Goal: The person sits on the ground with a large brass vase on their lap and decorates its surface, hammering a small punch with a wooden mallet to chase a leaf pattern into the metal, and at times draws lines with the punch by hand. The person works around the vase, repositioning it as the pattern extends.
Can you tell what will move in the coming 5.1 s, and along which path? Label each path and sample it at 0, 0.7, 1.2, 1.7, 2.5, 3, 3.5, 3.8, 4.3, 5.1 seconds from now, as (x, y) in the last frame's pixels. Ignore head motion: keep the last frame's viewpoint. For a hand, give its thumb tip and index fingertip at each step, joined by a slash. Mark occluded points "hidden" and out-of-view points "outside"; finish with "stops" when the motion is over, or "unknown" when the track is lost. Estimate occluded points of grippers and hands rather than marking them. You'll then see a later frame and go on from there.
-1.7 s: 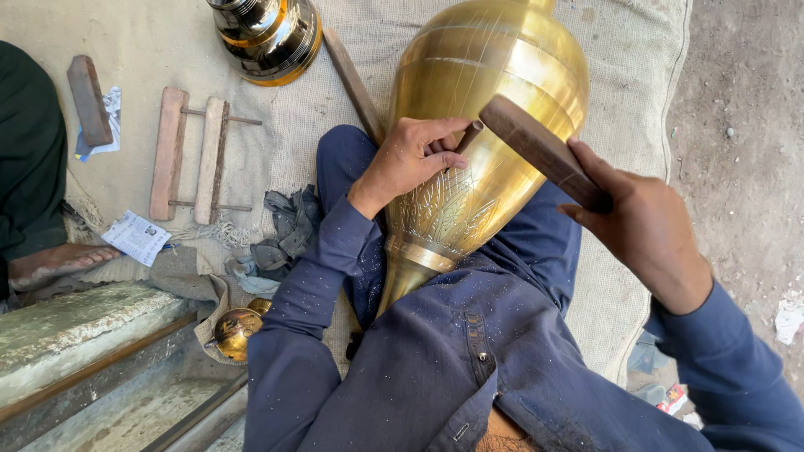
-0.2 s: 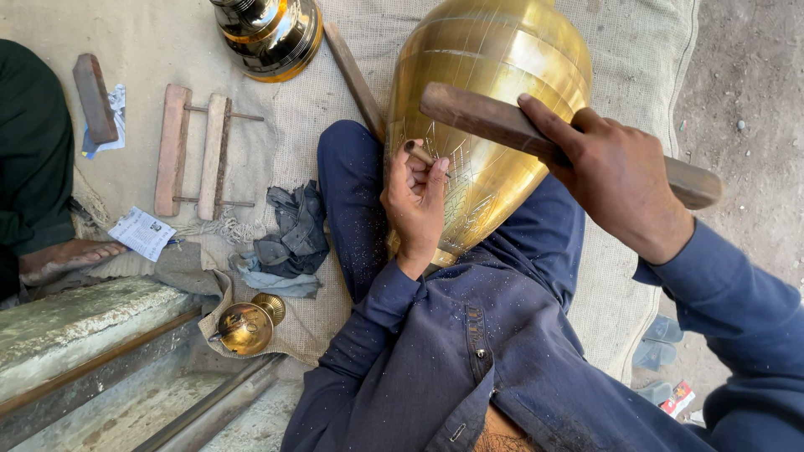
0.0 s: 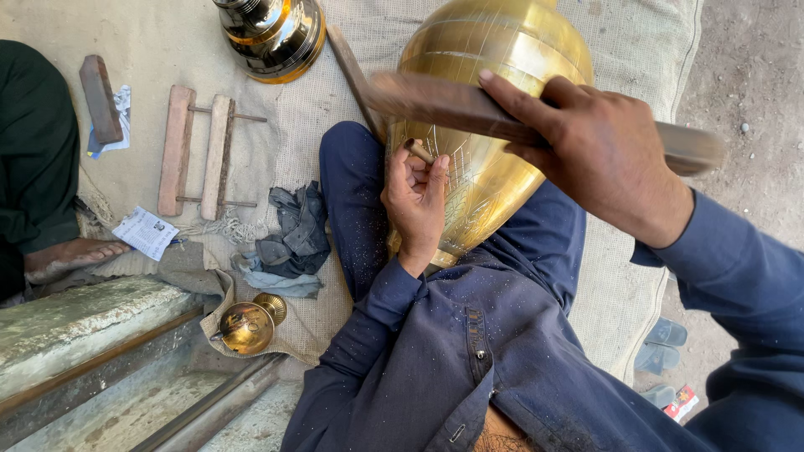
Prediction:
small metal punch: (422, 153) (463, 144) (490, 169) (494, 168) (427, 148) (431, 142) (466, 135) (483, 148) (488, 158) (426, 135)
long dark wooden mallet stick: (546, 123) (583, 157) (585, 230) (596, 225) (574, 142) (585, 121) (596, 156) (594, 201) (615, 212) (576, 128)
left hand: (444, 160)/(420, 139) (467, 167)/(462, 128) (479, 181)/(508, 156) (484, 185)/(507, 158) (446, 155)/(421, 130) (449, 153)/(423, 125) (471, 159)/(468, 113) (477, 173)/(493, 130) (481, 176)/(505, 145) (445, 142)/(423, 117)
right hand: (515, 149)/(489, 83) (570, 189)/(568, 115) (554, 239)/(601, 188) (562, 228)/(608, 180) (542, 152)/(524, 101) (509, 122)/(470, 64) (575, 195)/(576, 123) (573, 215)/(600, 149) (565, 220)/(604, 176) (542, 138)/(524, 89)

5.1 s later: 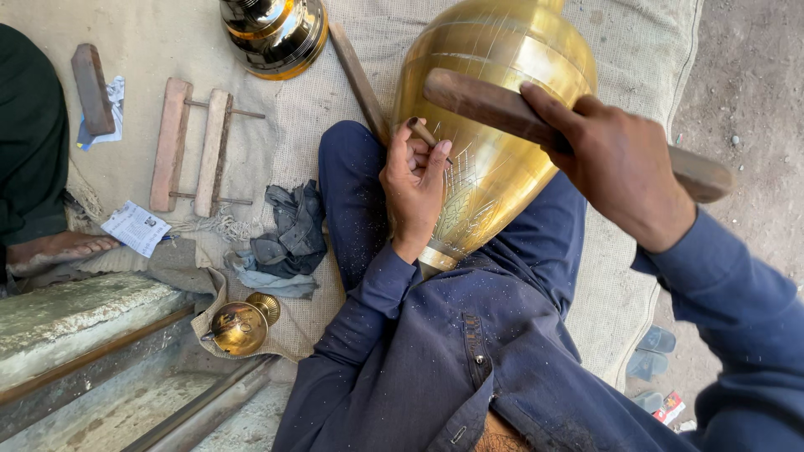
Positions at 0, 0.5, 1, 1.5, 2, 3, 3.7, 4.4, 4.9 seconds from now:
small metal punch: (427, 137) (431, 132) (478, 136) (488, 155) (465, 128) (435, 152) (494, 163) (488, 153) (432, 141)
long dark wooden mallet stick: (578, 134) (600, 110) (609, 170) (584, 219) (605, 139) (609, 155) (610, 215) (618, 204) (614, 174)
left hand: (446, 144)/(425, 119) (450, 142)/(431, 123) (476, 160)/(486, 117) (478, 170)/(504, 142) (467, 150)/(468, 109) (451, 157)/(434, 143) (485, 183)/(507, 145) (482, 174)/(499, 136) (450, 153)/(427, 124)
right hand: (543, 143)/(527, 94) (505, 112)/(471, 43) (573, 201)/(594, 128) (560, 232)/(602, 182) (572, 175)/(596, 99) (542, 150)/(495, 100) (570, 232)/(619, 176) (567, 221)/(601, 182) (557, 178)/(552, 120)

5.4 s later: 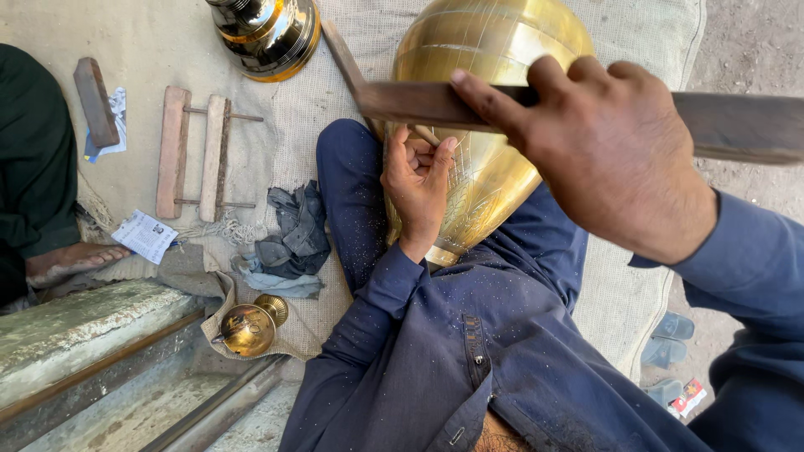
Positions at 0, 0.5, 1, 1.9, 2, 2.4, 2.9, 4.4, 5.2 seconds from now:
small metal punch: (431, 138) (463, 127) (497, 145) (456, 116) (431, 121) (426, 124) (447, 117) (470, 113) (436, 141)
long dark wooden mallet stick: (590, 116) (618, 156) (609, 209) (621, 142) (624, 147) (528, 79) (616, 105) (621, 147) (544, 107)
left hand: (451, 142)/(414, 114) (474, 143)/(467, 98) (489, 162)/(515, 127) (465, 135)/(458, 96) (451, 129)/(430, 97) (447, 129)/(420, 109) (461, 130)/(439, 93) (475, 138)/(475, 95) (457, 149)/(430, 125)
right hand: (529, 121)/(465, 69) (572, 164)/(568, 88) (572, 220)/(628, 166) (584, 167)/(594, 99) (567, 154)/(562, 86) (513, 113)/(484, 36) (545, 119)/(519, 50) (582, 154)/(613, 73) (530, 141)/(506, 72)

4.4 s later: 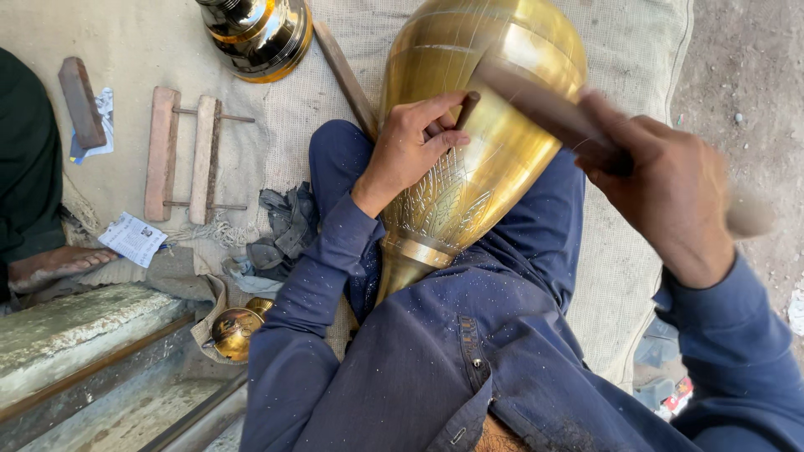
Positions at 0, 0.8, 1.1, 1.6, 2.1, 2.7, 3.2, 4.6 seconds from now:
small metal punch: (464, 114) (429, 142) (438, 141) (477, 138) (500, 156) (481, 137) (430, 129) (500, 149)
long dark wooden mallet stick: (613, 148) (537, 108) (603, 138) (622, 154) (608, 225) (615, 166) (613, 126) (593, 213)
left hand: (468, 139)/(468, 97) (451, 150)/(424, 126) (454, 148)/(431, 123) (478, 159)/(485, 118) (487, 169)/(518, 139) (477, 160)/(486, 117) (448, 137)/(425, 109) (486, 163)/(519, 137)
right hand: (574, 155)/(604, 75) (523, 142)/(499, 73) (539, 139)/(503, 86) (580, 204)/(603, 123) (565, 233)/(630, 186) (578, 192)/(616, 127) (550, 122)/(534, 62) (559, 222)/(612, 179)

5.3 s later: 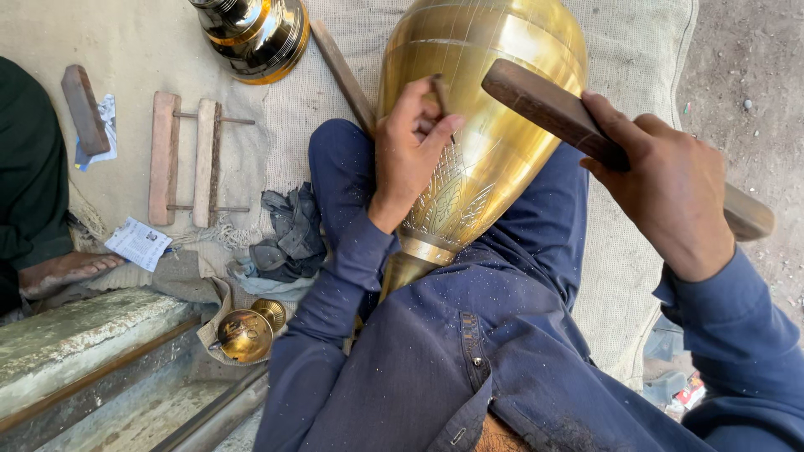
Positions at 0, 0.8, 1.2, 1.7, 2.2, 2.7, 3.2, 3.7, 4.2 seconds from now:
small metal punch: (443, 103) (433, 106) (456, 98) (487, 109) (496, 121) (435, 79) (306, 189) (289, 213) (306, 160)
long dark wooden mallet stick: (622, 151) (612, 69) (634, 98) (621, 158) (608, 172) (632, 132) (584, 220) (579, 205) (587, 218)
left hand: (457, 117)/(443, 80) (452, 118)/(427, 86) (468, 121)/(457, 74) (483, 133)/(499, 87) (483, 139)/(513, 102) (444, 106)/(432, 65) (316, 188)/(302, 178) (293, 202)/(284, 198) (316, 162)/(300, 148)
right hand: (586, 170)/(589, 104) (548, 73)/(500, 18) (583, 130)/(575, 49) (586, 182)/(616, 110) (572, 190)/(610, 134) (592, 160)/(612, 84) (566, 204)/(576, 206) (558, 196)/(570, 197) (578, 208)/(596, 201)

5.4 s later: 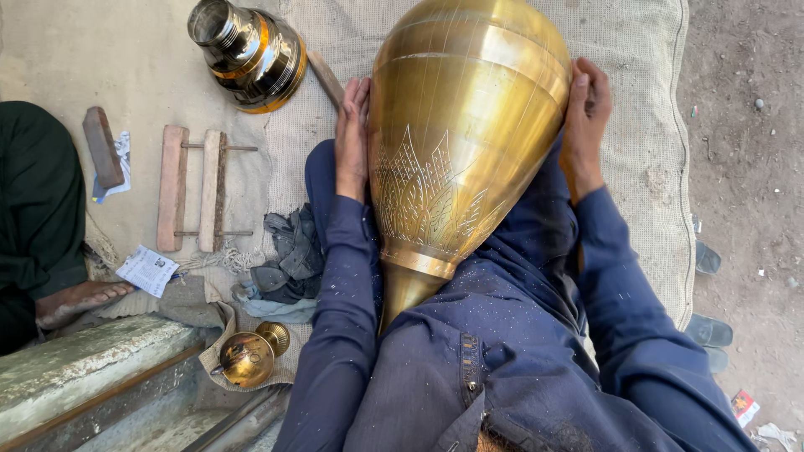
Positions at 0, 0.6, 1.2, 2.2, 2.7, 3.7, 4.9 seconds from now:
large brass vase: (460, 133) (461, 133) (463, 132) (478, 133) stops
small metal punch: hidden (593, 81) (646, 124) (524, 137) (508, 135) (504, 137) (509, 154)
left hand: (345, 95)/(354, 70) (361, 113)/(370, 109) (351, 100)/(378, 94) (372, 92)/(394, 86) (373, 92)/(392, 83) stops
right hand: (589, 65)/(584, 48) (589, 40)/(564, 34) (662, 104)/(624, 95) (507, 136)/(518, 124) (485, 130)/(497, 124) (479, 133)/(493, 128) (488, 156)/(498, 145)

